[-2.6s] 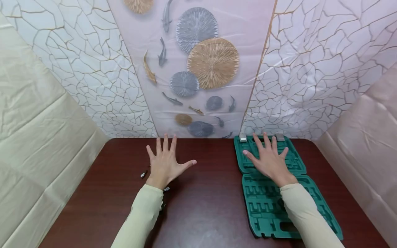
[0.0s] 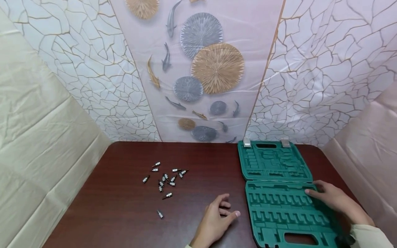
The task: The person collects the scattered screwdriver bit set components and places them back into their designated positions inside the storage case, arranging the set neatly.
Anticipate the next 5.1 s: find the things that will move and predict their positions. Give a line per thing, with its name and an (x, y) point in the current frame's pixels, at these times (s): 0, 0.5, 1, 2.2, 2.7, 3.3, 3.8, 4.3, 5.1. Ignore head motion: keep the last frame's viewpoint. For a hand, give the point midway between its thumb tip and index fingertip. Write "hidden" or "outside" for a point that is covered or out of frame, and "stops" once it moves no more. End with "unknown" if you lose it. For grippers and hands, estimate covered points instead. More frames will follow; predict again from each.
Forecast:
green plastic tool case: (280, 187) (280, 187) (278, 187) (267, 189) (259, 188) (249, 189) (242, 188) (236, 187) (226, 185)
left hand: (239, 202) (250, 210) (252, 214) (243, 218) (233, 217) (221, 216) (213, 215) (207, 216) (196, 213)
right hand: (311, 188) (318, 191) (316, 195) (306, 192) (300, 191) (289, 191) (282, 194) (276, 193) (263, 192)

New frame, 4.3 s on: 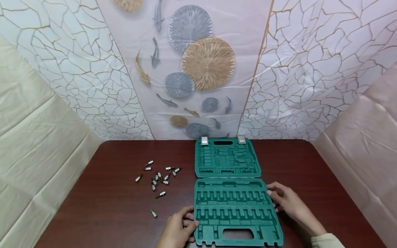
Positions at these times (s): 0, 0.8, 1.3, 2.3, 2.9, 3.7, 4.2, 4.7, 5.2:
green plastic tool case: (230, 184) (219, 182) (215, 182) stops
left hand: (201, 214) (189, 212) (184, 211) (181, 211) (180, 210) (178, 205) (168, 192) (167, 192) (164, 196)
right hand: (268, 189) (257, 188) (254, 187) (255, 197) stops

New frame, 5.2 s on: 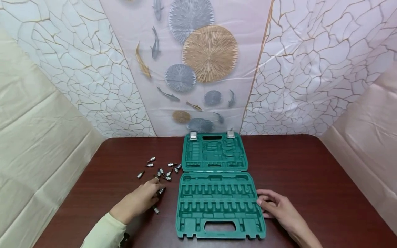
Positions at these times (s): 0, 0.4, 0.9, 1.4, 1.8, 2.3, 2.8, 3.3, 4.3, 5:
silver socket bit with black tip: (161, 192) (161, 193) (164, 193) (168, 186) (174, 187) (182, 186) (189, 189) stops
left hand: (166, 192) (165, 194) (171, 192) (174, 187) (179, 188) (188, 187) (195, 190) (195, 188) (196, 191) (184, 185)

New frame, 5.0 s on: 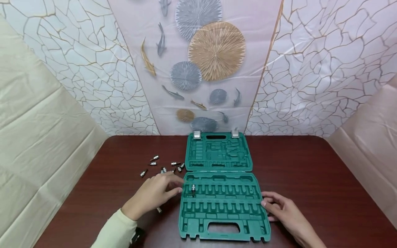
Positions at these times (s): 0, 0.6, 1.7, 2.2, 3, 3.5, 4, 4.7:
silver socket bit with black tip: (159, 209) (159, 209) (162, 204) (166, 199) (168, 198) (169, 199) (170, 199) (173, 192)
left hand: (188, 185) (170, 189) (167, 203) (171, 199) (175, 199) (173, 201) (174, 200) (177, 193)

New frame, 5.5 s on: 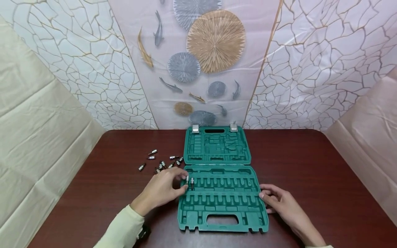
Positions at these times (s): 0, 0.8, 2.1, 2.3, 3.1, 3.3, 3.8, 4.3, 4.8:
silver socket bit with black tip: (187, 180) (198, 182) stops
left hand: (192, 180) (203, 182) (197, 178) (187, 173) (158, 179) (158, 179) (162, 180) (161, 185) (162, 184)

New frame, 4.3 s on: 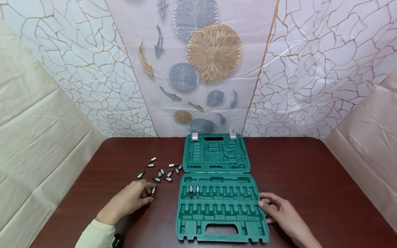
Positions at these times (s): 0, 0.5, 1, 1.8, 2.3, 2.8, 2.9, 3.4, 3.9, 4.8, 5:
silver socket bit with black tip: (153, 192) (153, 191) (152, 191) (166, 196) (177, 202) (186, 207) (188, 208) stops
left hand: (160, 193) (160, 192) (159, 191) (173, 196) (183, 201) (192, 207) (194, 208) stops

